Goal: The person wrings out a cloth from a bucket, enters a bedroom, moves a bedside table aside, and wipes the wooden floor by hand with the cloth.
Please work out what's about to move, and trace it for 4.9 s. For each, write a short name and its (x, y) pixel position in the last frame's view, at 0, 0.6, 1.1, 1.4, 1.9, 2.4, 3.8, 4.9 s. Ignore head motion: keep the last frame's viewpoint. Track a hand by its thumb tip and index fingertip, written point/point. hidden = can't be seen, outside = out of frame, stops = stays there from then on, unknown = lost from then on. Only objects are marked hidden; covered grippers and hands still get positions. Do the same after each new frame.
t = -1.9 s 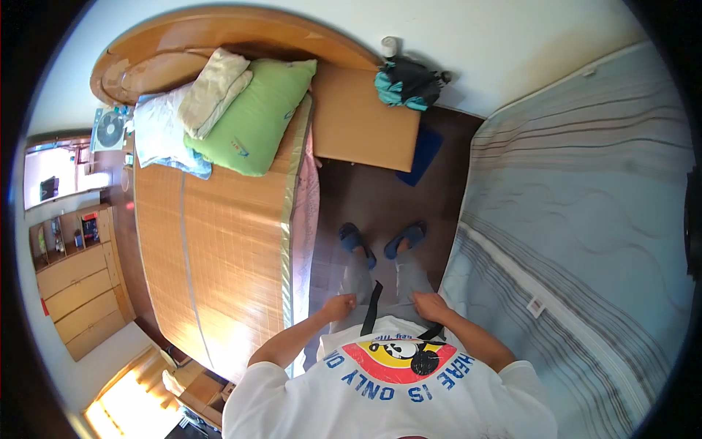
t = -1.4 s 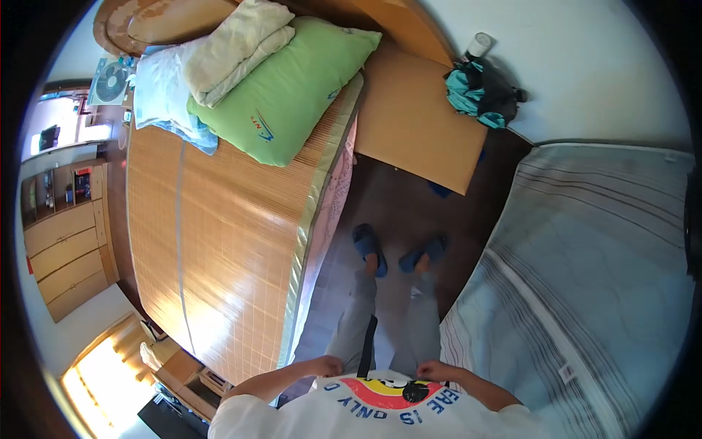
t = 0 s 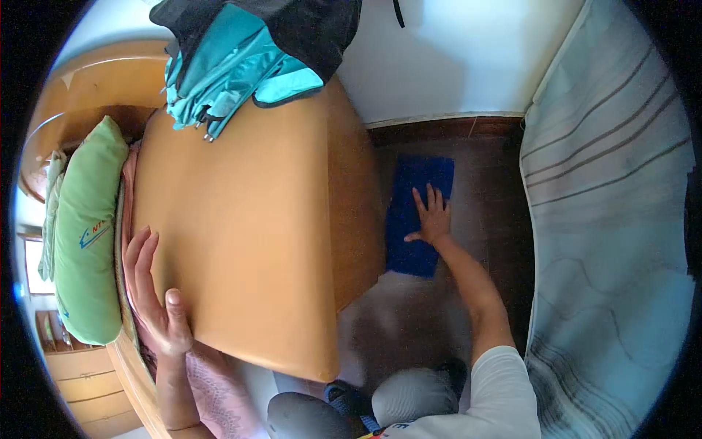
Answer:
blue cloth: (418, 215) (426, 210) (459, 183) (480, 180) (491, 241) (502, 194) (460, 319) (299, 313)
left hand: (172, 292)/(150, 234) (166, 280)/(162, 241) (158, 278)/(159, 244) (157, 281)/(161, 246) (152, 278)/(159, 241) (158, 275)/(165, 240) (461, 348)/(462, 324) (300, 315)/(300, 296)
right hand: (407, 240)/(416, 189) (397, 209)/(409, 179) (441, 179)/(446, 155) (470, 163)/(484, 146) (488, 232)/(506, 216) (510, 168)/(527, 159) (487, 335)/(488, 312) (343, 327)/(325, 303)

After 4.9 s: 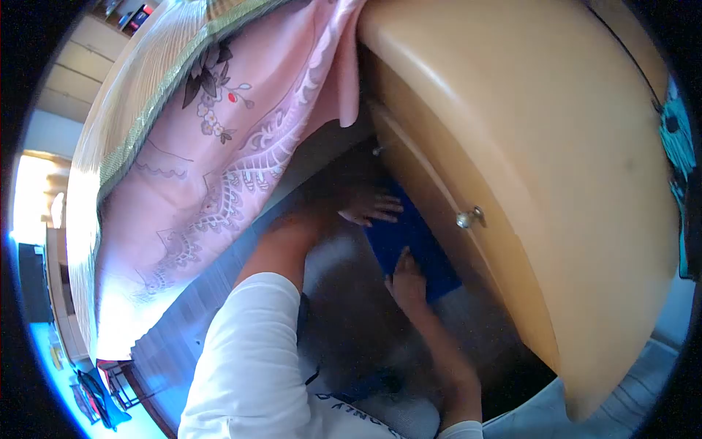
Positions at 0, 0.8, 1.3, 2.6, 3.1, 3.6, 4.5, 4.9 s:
blue cloth: (408, 244) (341, 245) (344, 258) (345, 335) (393, 288) (386, 303) (412, 335) (422, 334)
left hand: (372, 227)/(398, 217) (313, 281)/(310, 242) (295, 279)/(303, 258) (303, 303)/(307, 302) (373, 241)/(378, 235) (346, 273)/(360, 271) (384, 274)/(397, 296) (401, 291)/(399, 291)
right hand: (389, 278)/(407, 248) (357, 293)/(352, 269) (359, 297)/(357, 284) (378, 355)/(375, 346) (438, 292)/(439, 286) (419, 329)/(421, 316) (469, 366)/(449, 340) (478, 368)/(460, 341)

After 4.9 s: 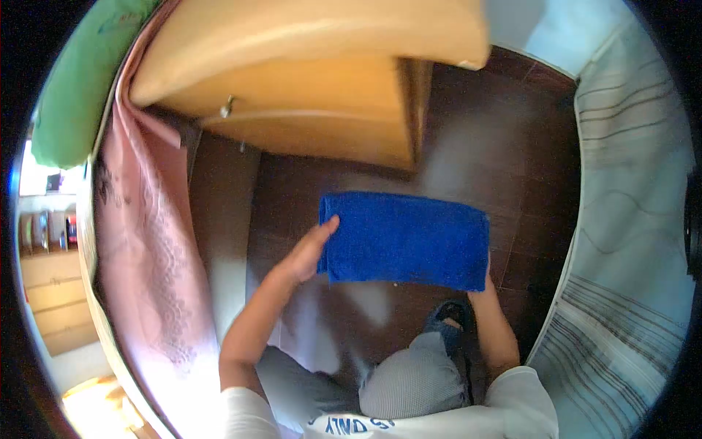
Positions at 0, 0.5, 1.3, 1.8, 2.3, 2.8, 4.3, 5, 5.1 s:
blue cloth: (404, 239) (462, 198) (444, 57) (443, 75) (428, 218) (374, 244) (345, 267) (319, 213) (334, 226)
left hand: (338, 218)/(353, 224) (400, 243)/(407, 237) (353, 80)/outside (383, 96)/outside (333, 233)/(324, 177) (218, 304)/(201, 283) (278, 256)/(301, 258) (275, 242)/(276, 236) (293, 258)/(294, 250)
right hand: (496, 224)/(456, 218) (475, 197)/(458, 187) (436, 56)/(434, 48) (449, 63)/(441, 69) (453, 209)/(432, 203) (393, 223)/(376, 216) (408, 219)/(399, 222) (401, 207)/(389, 196) (407, 226)/(393, 217)

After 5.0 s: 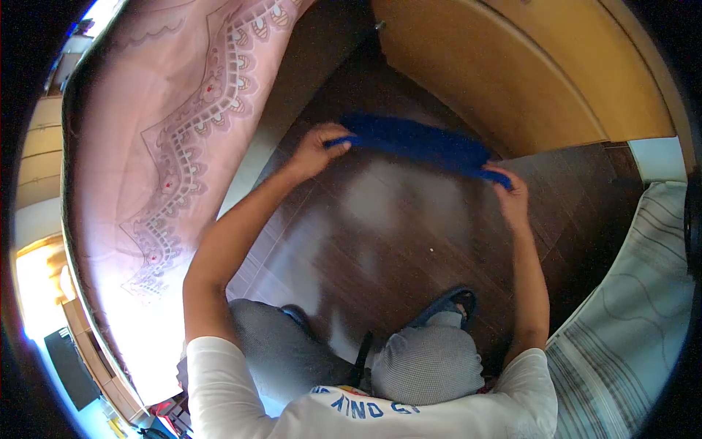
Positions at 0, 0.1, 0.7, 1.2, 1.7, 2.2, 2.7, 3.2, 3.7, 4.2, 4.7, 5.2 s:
blue cloth: (417, 143) (414, 163) (399, 171) (432, 180) (388, 130) (313, 187) (309, 192) (280, 214) (297, 222) (364, 264) (364, 256) (354, 243)
left hand: (348, 146)/(351, 140) (350, 173)/(354, 165) (323, 156)/(323, 145) (302, 215)/(302, 197) (290, 241)/(269, 212) (277, 219)/(272, 202) (257, 241)/(258, 224) (251, 252)/(247, 235) (284, 269)/(288, 244) (328, 291)/(350, 277) (328, 280)/(346, 268) (348, 285)/(348, 262)
right hand: (493, 184)/(488, 168) (480, 204)/(472, 188) (457, 191)/(458, 161) (425, 203)/(413, 180) (354, 130)/(345, 106) (285, 220)/(274, 213) (325, 208)/(305, 197) (294, 211)/(277, 205) (335, 214)/(312, 216) (399, 281)/(383, 270) (353, 268)/(390, 244) (348, 257)/(360, 215)

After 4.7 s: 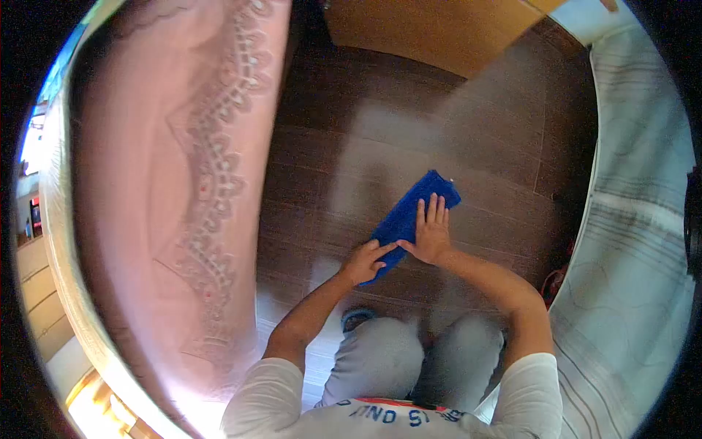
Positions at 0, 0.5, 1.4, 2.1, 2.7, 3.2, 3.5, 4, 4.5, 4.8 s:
blue cloth: (407, 224) (392, 218) (511, 196) (465, 316) (530, 228) (529, 247) (521, 271) (499, 300) (498, 303) (481, 329)
left hand: (385, 266)/(397, 244) (404, 261)/(395, 238) (487, 211)/(506, 204) (431, 339)/(448, 331) (509, 255)/(528, 245) (502, 265)/(519, 258) (490, 287)/(506, 282) (472, 302)/(485, 302) (469, 313)/(480, 308) (435, 349)/(452, 341)
right hand: (403, 240)/(424, 200) (393, 233)/(386, 188) (510, 203)/(539, 194) (457, 322)/(491, 309) (531, 229)/(556, 213) (531, 251)/(555, 252) (522, 277)/(547, 278) (494, 304)/(521, 308) (496, 304)/(523, 304) (474, 330)/(503, 324)

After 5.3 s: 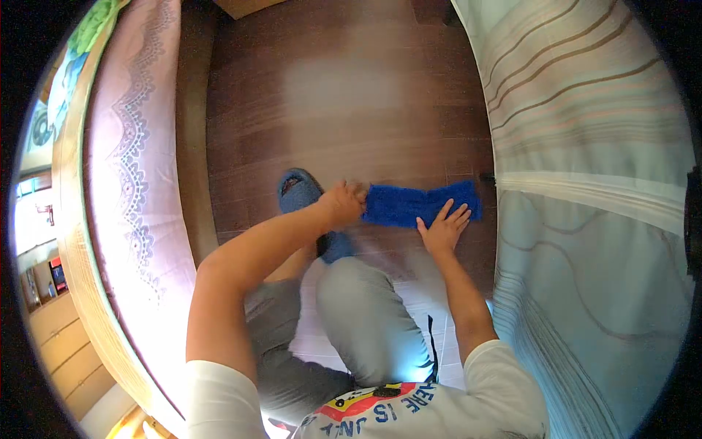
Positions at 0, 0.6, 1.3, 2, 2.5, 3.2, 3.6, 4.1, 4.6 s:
blue cloth: (421, 205) (417, 204) (395, 163) (399, 157) (359, 97) (330, 216) (329, 220) (341, 213) (356, 186)
left hand: (352, 217)/(358, 209) (385, 227)/(396, 217) (352, 151)/(363, 134) (289, 187)/(280, 168) (290, 188)/(282, 168) (301, 238)/(299, 224) (288, 234)/(296, 224) (289, 201)/(298, 195) (300, 165)/(309, 157)

